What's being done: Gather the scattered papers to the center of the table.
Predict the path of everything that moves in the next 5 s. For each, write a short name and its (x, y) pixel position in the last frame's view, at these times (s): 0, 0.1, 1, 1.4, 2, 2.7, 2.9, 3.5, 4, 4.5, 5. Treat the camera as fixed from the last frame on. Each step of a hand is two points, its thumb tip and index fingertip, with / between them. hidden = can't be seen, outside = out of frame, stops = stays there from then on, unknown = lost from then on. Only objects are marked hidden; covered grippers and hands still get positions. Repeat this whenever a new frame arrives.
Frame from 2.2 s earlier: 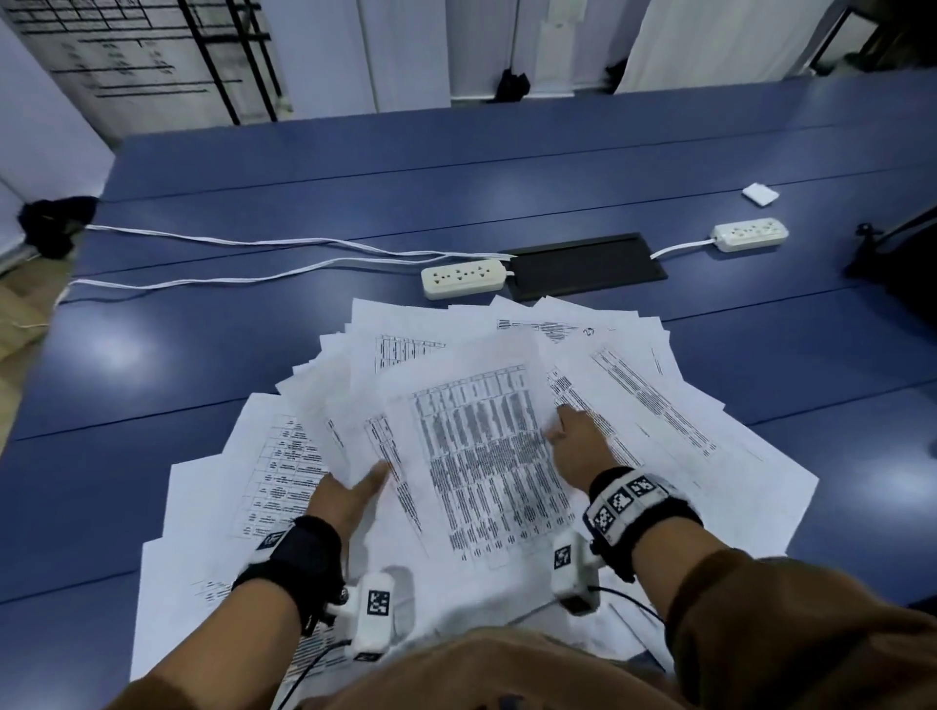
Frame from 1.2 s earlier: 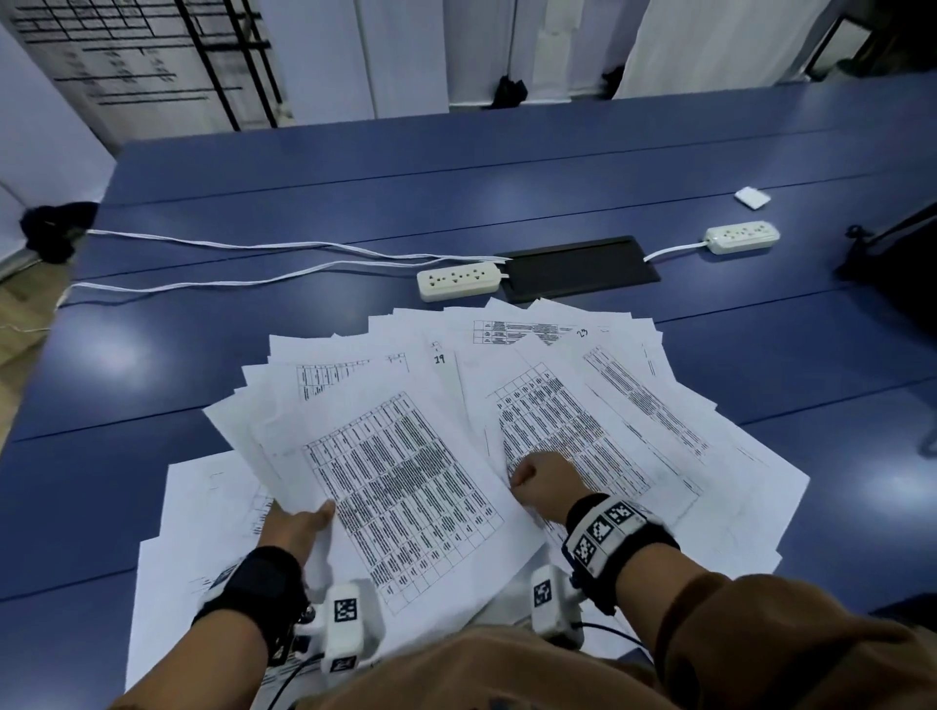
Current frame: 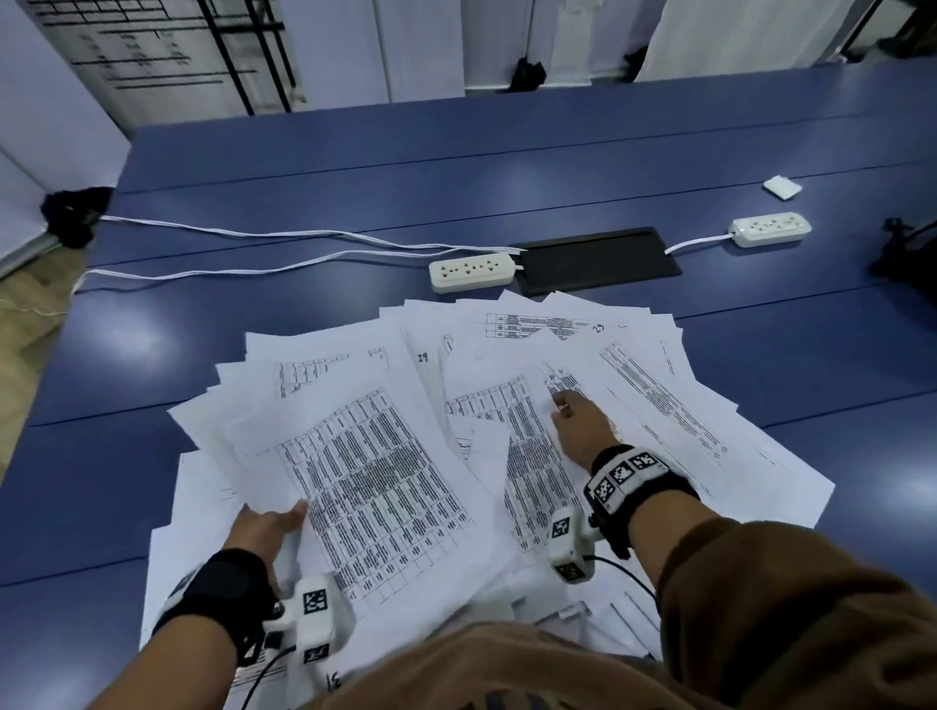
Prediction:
stack of printed papers: (373, 490) (379, 490) (421, 485) (465, 472) (448, 483) (432, 460) (412, 456) (404, 463) (447, 456) (390, 458) (378, 461)
few printed paper sheets: (520, 454) (515, 445) (538, 422) (557, 419) (587, 194) hidden hidden hidden hidden hidden hidden
few printed paper sheets: hidden hidden hidden hidden hidden (561, 418) (576, 440) (607, 314) (462, 431) hidden hidden
left hand: (305, 500)/(282, 510) (316, 500)/(297, 502) (360, 487)/(338, 475) (406, 460)/(390, 455) (390, 477)/(376, 474) (392, 489)/(367, 469) (377, 484)/(353, 469) (374, 484)/(349, 472) (362, 432)/(365, 441) (362, 484)/(337, 461) (352, 494)/(332, 475)
right hand: (559, 412)/(554, 401) (532, 406)/(527, 400) (583, 416)/(592, 426) (552, 416)/(559, 416) (703, 187)/(703, 168) (543, 431)/(574, 391) (600, 449)/(676, 411) (657, 328)/(663, 314) (520, 427)/(540, 403) (596, 436)/(617, 416) (632, 454)/(709, 430)

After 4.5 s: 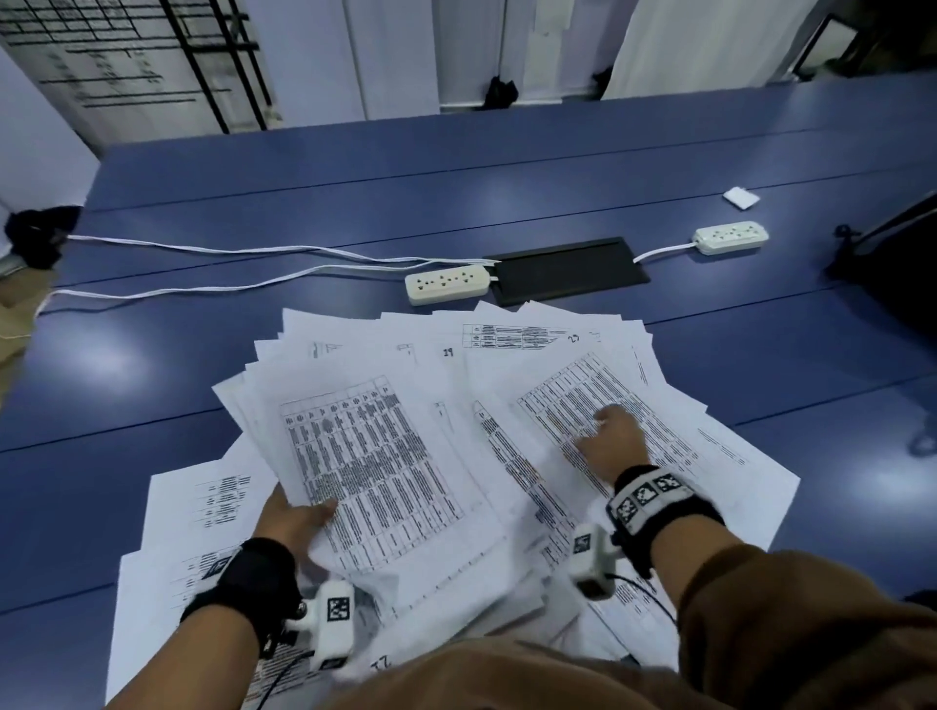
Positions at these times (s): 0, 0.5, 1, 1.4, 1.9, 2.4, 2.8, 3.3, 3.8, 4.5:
stack of printed papers: (369, 471) (356, 474) (358, 477) (358, 477) (363, 477) (361, 487) (415, 494) (393, 490) (391, 493) (406, 502)
printed sheets marked 23: (600, 417) (603, 430) (602, 434) (561, 433) (520, 428) (451, 403) (408, 494) hidden hidden hidden
printed paper sheet: hidden hidden hidden hidden hidden hidden (560, 440) (553, 464) (576, 434) (558, 262)
left hand: (340, 498)/(315, 477) (330, 509)/(309, 491) (327, 506)/(302, 493) (328, 505)/(300, 496) (335, 508)/(313, 492) (348, 494)/(328, 479) (382, 504)/(347, 477) (338, 506)/(310, 480) (342, 511)/(309, 488) (353, 523)/(330, 496)
right hand: (571, 441)/(592, 420) (607, 457)/(680, 430) (609, 457)/(679, 425) (593, 444)/(596, 458) (554, 432)/(567, 400) (524, 384)/(532, 360) (464, 475)/(493, 459) (573, 464)/(644, 452) (633, 417)/(644, 417) (606, 287)/(607, 268)

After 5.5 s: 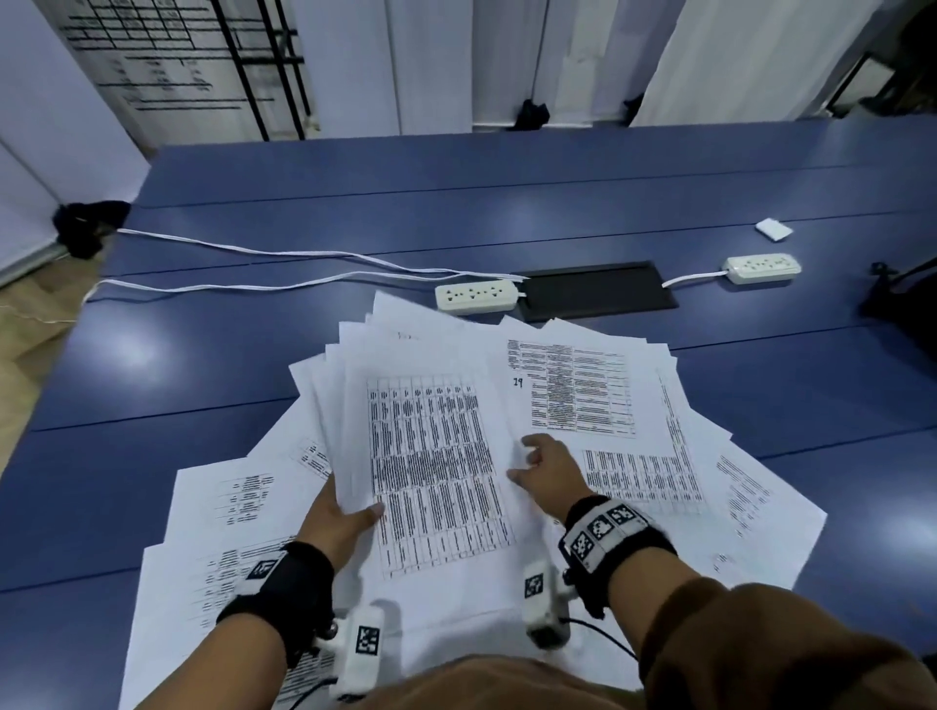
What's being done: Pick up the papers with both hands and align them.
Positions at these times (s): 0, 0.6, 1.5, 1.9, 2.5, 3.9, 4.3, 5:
stack of printed papers: (433, 468) (453, 285) (481, 346) (482, 340) (483, 320) (485, 271) (498, 314) (487, 321)
left hand: (385, 509)/(362, 474) (401, 381)/(355, 429) (409, 391)/(390, 339) (415, 380)/(388, 319) (422, 347)/(401, 311) (422, 325)/(397, 275) (458, 369)/(437, 293) (421, 345)/(399, 300)
right hand: (505, 472)/(524, 444) (524, 370)/(561, 373) (555, 407)/(564, 358) (555, 395)/(565, 356) (544, 368)/(559, 334) (549, 344)/(572, 302) (538, 365)/(547, 311) (545, 359)/(565, 334)

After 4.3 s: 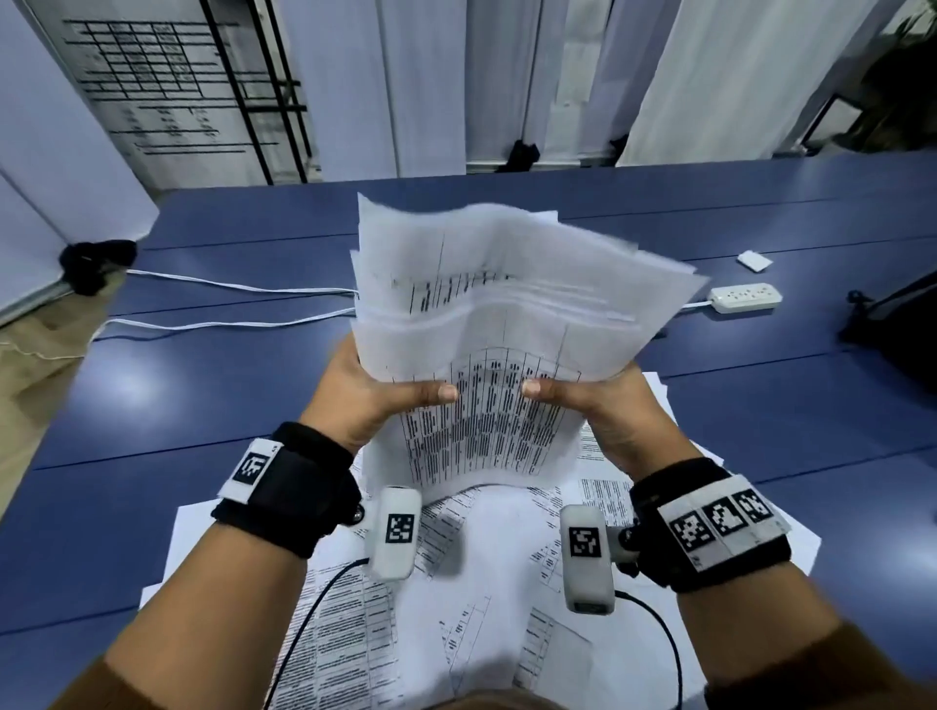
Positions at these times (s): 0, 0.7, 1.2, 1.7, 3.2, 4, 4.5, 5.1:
stack of printed papers: (490, 351) (480, 357) (476, 369) (488, 377) (478, 392) (480, 355) (480, 368) (477, 397)
left hand: (454, 404)/(434, 332) (419, 381)/(398, 339) (424, 386)/(383, 335) (429, 390)/(384, 340) (441, 411)/(416, 385) (435, 369)/(395, 328) (435, 380)/(423, 334) (430, 390)/(409, 355)
right hand: (529, 398)/(537, 347) (536, 392)/(554, 369) (536, 404)/(549, 369) (546, 405)/(558, 368) (525, 418)/(547, 386) (516, 394)/(541, 378) (538, 393)/(552, 344) (537, 408)/(544, 367)

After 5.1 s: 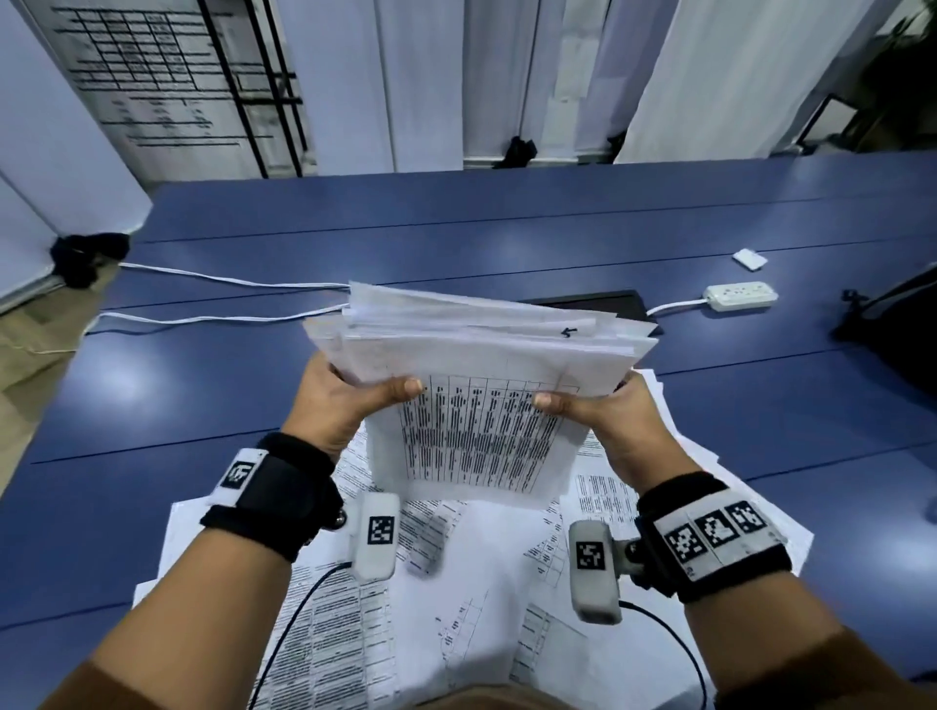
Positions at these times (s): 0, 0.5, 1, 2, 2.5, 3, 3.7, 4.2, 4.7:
stack of printed papers: (476, 392) (483, 394) (483, 381) (477, 401) (480, 407) (494, 399) (249, 504) (230, 540) (265, 542)
printed paper sheet: hidden hidden hidden hidden hidden hidden (408, 474) (488, 455) (433, 502)
spread of loose papers: (480, 564) (480, 564) (480, 564) (480, 564) (480, 564) (480, 564) (526, 519) (566, 520) (583, 523)
left hand: (429, 385)/(408, 350) (444, 386)/(408, 316) (461, 395)/(431, 340) (445, 418)/(422, 383) (446, 435)/(432, 399) (444, 469)/(427, 454) (230, 540)/(175, 562) (207, 582)/(179, 606) (236, 583)/(211, 584)
right hand: (536, 404)/(543, 363) (529, 407)/(535, 362) (518, 409)/(533, 364) (509, 435)/(528, 402) (515, 432)/(545, 397) (514, 462)/(546, 455) (425, 584)/(428, 517) (512, 556)/(523, 509) (497, 578)/(519, 507)

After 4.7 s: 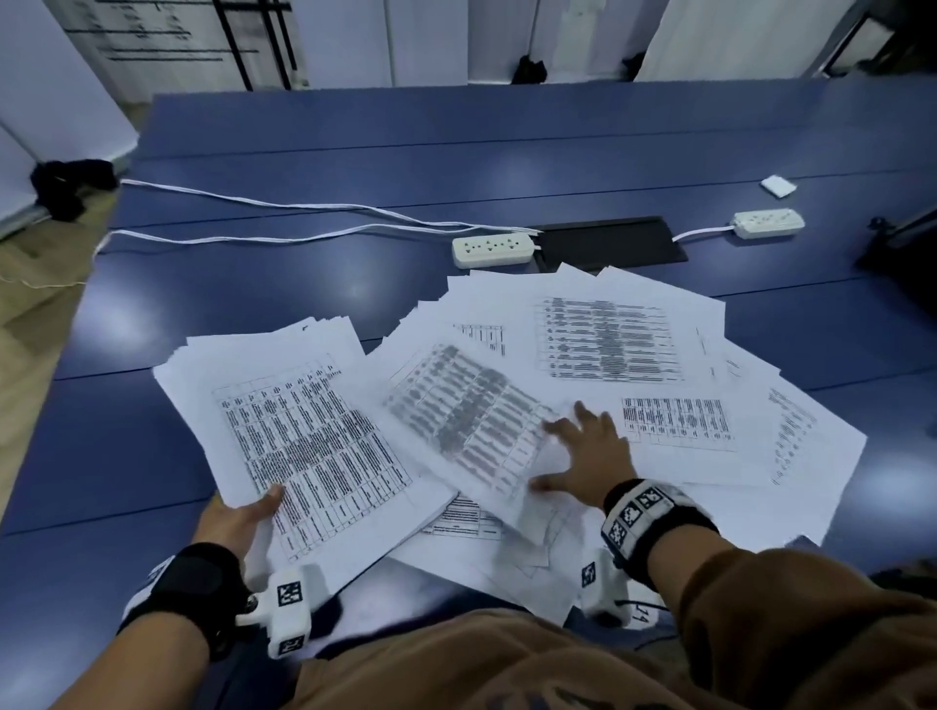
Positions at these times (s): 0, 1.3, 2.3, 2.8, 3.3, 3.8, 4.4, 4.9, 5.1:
stack of printed papers: (307, 451) (291, 441) (440, 421) (437, 422) (439, 422) (441, 445) (460, 436) (412, 424) (385, 434)
printed paper sheet: (466, 417) (494, 373) hidden hidden hidden hidden hidden hidden hidden
few printed paper sheets: (608, 341) (608, 341) (608, 341) (659, 320) (658, 315) (639, 274) (482, 419) hidden hidden
spread of loose papers: (615, 432) (636, 440) stops
left hand: (286, 485)/(259, 488) (281, 480)/(254, 486) (411, 455)/(373, 425) (407, 459)/(381, 426) (410, 459)/(392, 429) (405, 472)/(390, 440) (408, 467)/(391, 445) (379, 452)/(329, 432) (360, 457)/(301, 447)
right hand: (530, 483)/(548, 423) (573, 341)/(575, 326) (665, 378)/(724, 394) (674, 379)/(752, 398) (690, 356)/(699, 369) (700, 246)/(702, 213) (558, 389)/(561, 392) (564, 389)/(579, 383) (546, 396)/(592, 393)

